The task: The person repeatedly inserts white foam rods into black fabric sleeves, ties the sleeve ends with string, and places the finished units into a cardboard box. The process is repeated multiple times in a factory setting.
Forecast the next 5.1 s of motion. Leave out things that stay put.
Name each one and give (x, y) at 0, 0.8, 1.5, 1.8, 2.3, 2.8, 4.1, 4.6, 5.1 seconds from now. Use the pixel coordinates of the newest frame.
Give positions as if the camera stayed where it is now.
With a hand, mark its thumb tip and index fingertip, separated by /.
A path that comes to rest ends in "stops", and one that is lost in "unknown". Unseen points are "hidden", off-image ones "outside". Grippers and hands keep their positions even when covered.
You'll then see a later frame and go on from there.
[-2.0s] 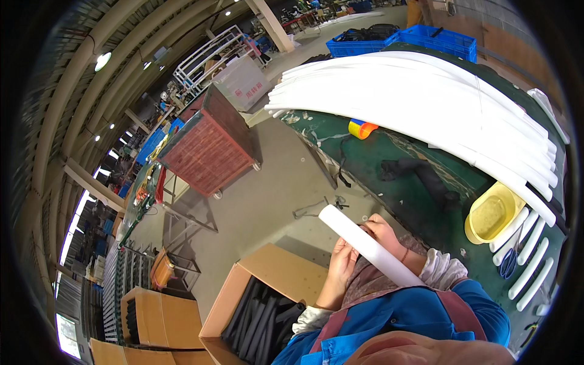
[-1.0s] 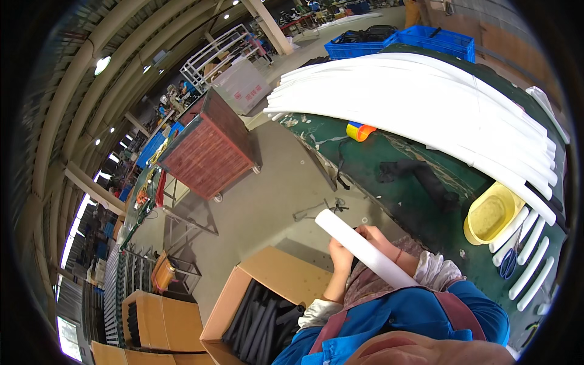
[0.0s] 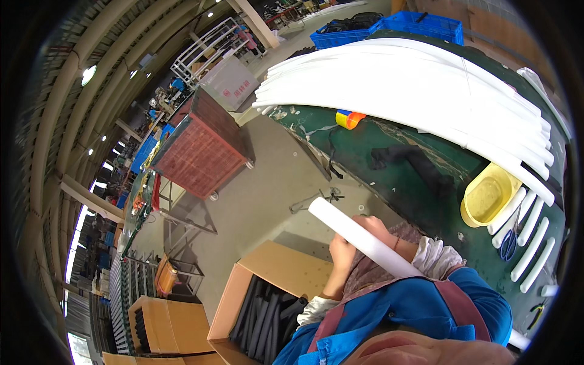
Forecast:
long white foam rod: (367, 240) (378, 253) (388, 250) (400, 265) (392, 257) (393, 254) (402, 262) (486, 312) (421, 277)
black fabric sleeve: (348, 218) (330, 211) (342, 207) (345, 212) (354, 209) (349, 206) (333, 205) (329, 193) (332, 189)
left hand: (350, 234)/(349, 231) (323, 212)/(318, 214) (341, 214)/(335, 213) (352, 215)/(348, 214) (356, 223)/(355, 216) (334, 204)/(359, 199) (344, 203)/(350, 201) (345, 205)/(351, 205) (359, 212)/(362, 209)
right hand: (351, 234)/(352, 229) (345, 236)/(341, 210) (353, 208)/(355, 212) (355, 220)/(361, 219) (356, 221)/(360, 208) (354, 208)/(353, 207) (363, 237)/(369, 236) (349, 232)/(358, 228) (361, 239)/(367, 225)

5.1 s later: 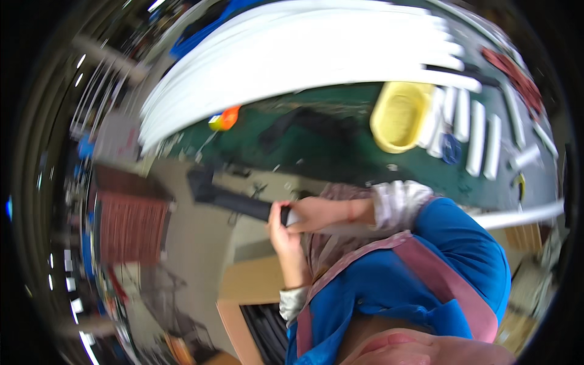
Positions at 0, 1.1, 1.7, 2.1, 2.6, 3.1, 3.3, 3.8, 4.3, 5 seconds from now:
long white foam rod: (374, 230) (333, 234) (340, 233) (372, 236) (372, 247) hidden hidden hidden hidden hidden
black fabric sleeve: (235, 202) (223, 201) (229, 185) (266, 206) (263, 226) (294, 229) (294, 225) (291, 228) (286, 233) (288, 240)
left hand: (274, 208)/(276, 202) (251, 210)/(261, 198) (296, 209)/(296, 201) (251, 230)/(246, 222) (206, 226)/(194, 222) (234, 217)/(237, 199) (234, 211)/(236, 201) (224, 215)/(227, 207) (222, 217)/(224, 206) (226, 213)/(233, 212)
right hand: (292, 231)/(290, 214) (294, 237)/(283, 193) (288, 198)/(277, 179) (271, 217)/(250, 191) (283, 233)/(255, 211) (260, 209)/(243, 197) (248, 203)/(235, 198) (244, 198)/(252, 200) (233, 207)/(228, 206) (236, 213)/(239, 211)

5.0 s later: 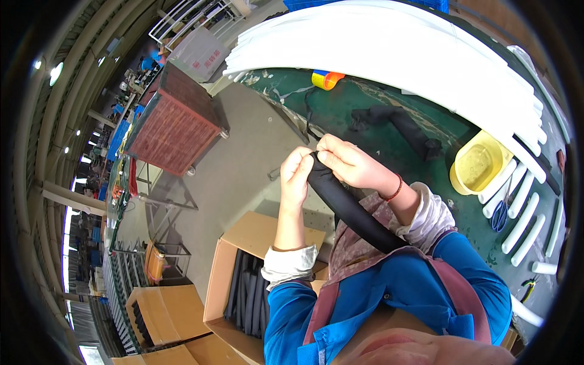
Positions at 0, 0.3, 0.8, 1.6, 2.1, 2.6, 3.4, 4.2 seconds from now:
black fabric sleeve: (351, 210) (352, 228) (366, 242) (378, 241) (381, 225) (377, 219) (368, 209) (370, 202)
left hand: (309, 156)/(313, 160) (324, 212)/(322, 199) (327, 233)/(334, 225) (348, 234)/(342, 224) (340, 208)/(339, 204) (332, 204)/(334, 198) (333, 194)/(319, 191) (348, 197)/(344, 188)
right hand: (321, 160)/(324, 160) (332, 212)/(327, 188) (347, 224)/(348, 222) (366, 238)/(358, 219) (356, 202)/(354, 192) (356, 196)/(355, 187) (350, 185)/(352, 178) (360, 165)/(360, 168)

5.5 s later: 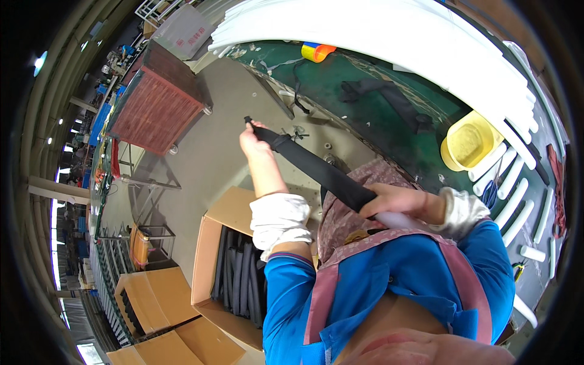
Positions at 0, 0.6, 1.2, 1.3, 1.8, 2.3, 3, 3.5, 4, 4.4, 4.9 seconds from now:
long white foam rod: (398, 221) (391, 221) (395, 213) (400, 217) (403, 221) (399, 216) (396, 208) (374, 207) (385, 203) (385, 208) (406, 202)
black fabric sleeve: (315, 167) (317, 160) (312, 153) (312, 157) (311, 159) (289, 142) (290, 136) (275, 137) (271, 136) (275, 140) (248, 168)
left hand: (245, 122)/(250, 120) (296, 118)/(300, 113) (272, 104)/(280, 112) (264, 108)/(270, 117) (248, 109)/(255, 117) (258, 111)/(262, 107) (221, 123)/(244, 117) (266, 119)/(270, 120) (253, 116)/(255, 121) (252, 114)/(255, 121) (218, 146)/(223, 149)
right hand: (363, 215)/(363, 215) (362, 210)/(356, 200) (338, 187)/(344, 194) (344, 193)/(352, 200) (346, 200)/(346, 206) (364, 212)/(364, 208) (352, 190)/(354, 200) (333, 187)/(336, 200) (346, 186)/(348, 197) (339, 189)/(338, 194) (413, 221)/(401, 201)

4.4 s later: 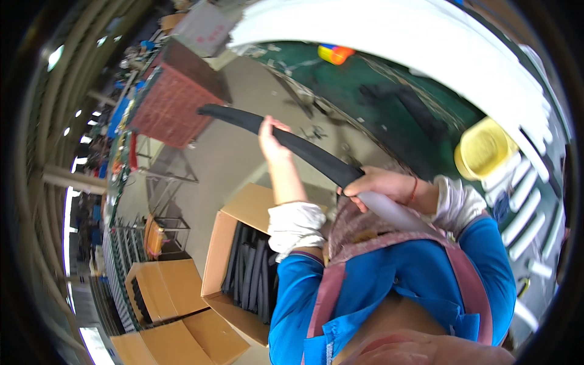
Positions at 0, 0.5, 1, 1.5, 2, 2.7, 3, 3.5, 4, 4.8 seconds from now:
long white foam rod: (394, 213) (418, 205) (483, 163) (495, 120) (431, 35) (421, 74) (426, 75) (431, 79) (435, 83) (443, 84)
black fabric sleeve: (290, 141) (260, 168) (283, 178) (312, 190) (277, 199) (340, 204) (341, 200) (341, 199) (342, 213) (349, 212)
blue-handled scissors: (502, 203) (502, 203) (502, 203) (502, 203) (502, 203) (506, 208) (476, 181) (412, 183) (411, 184) (502, 219)
left hand: (268, 115)/(271, 121) (235, 144)/(240, 148) (335, 211)/(329, 183) (345, 192)/(341, 173) (308, 139)/(310, 129) (359, 161)/(365, 155) (365, 164)/(366, 154) (369, 166)/(369, 153) (369, 179)/(373, 170) (385, 183)/(386, 174)
right hand: (349, 192)/(349, 197) (421, 227)/(410, 206) (437, 185)/(431, 168) (490, 142)/(503, 118) (505, 205)/(513, 204) (502, 204)/(510, 198) (472, 190)/(467, 175) (398, 199)/(397, 167) (395, 193)/(394, 180) (499, 218)/(508, 219)

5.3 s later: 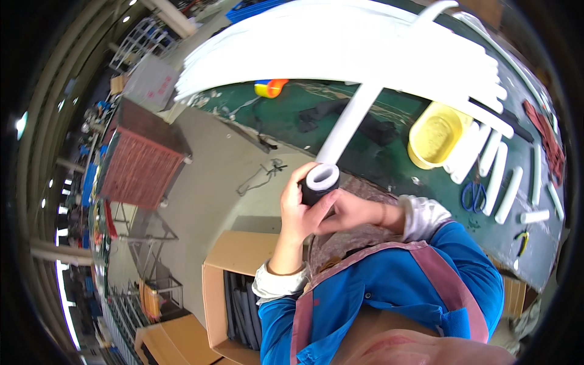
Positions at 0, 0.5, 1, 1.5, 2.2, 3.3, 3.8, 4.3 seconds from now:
long white foam rod: (376, 84) (376, 84) (376, 84) (376, 84) (376, 84) (376, 84) (377, 88) (465, 138)
black fabric sleeve: (315, 193) (297, 201) (287, 203) (290, 207) (289, 207) (212, 320) hidden hidden
left hand: (337, 193)/(314, 163) (168, 187)/(163, 168) (261, 199)/(266, 190) (286, 217)/(273, 211) (290, 220)/(269, 214) (226, 280)/(207, 276) (288, 224)/(282, 217) (325, 186)/(323, 179)
right hand: (323, 230)/(306, 193) (297, 234)/(293, 225) (291, 229)/(284, 216) (287, 223)/(287, 212) (286, 226)/(284, 213) (341, 180)/(324, 166) (367, 124)/(351, 123) (420, 172)/(408, 157)

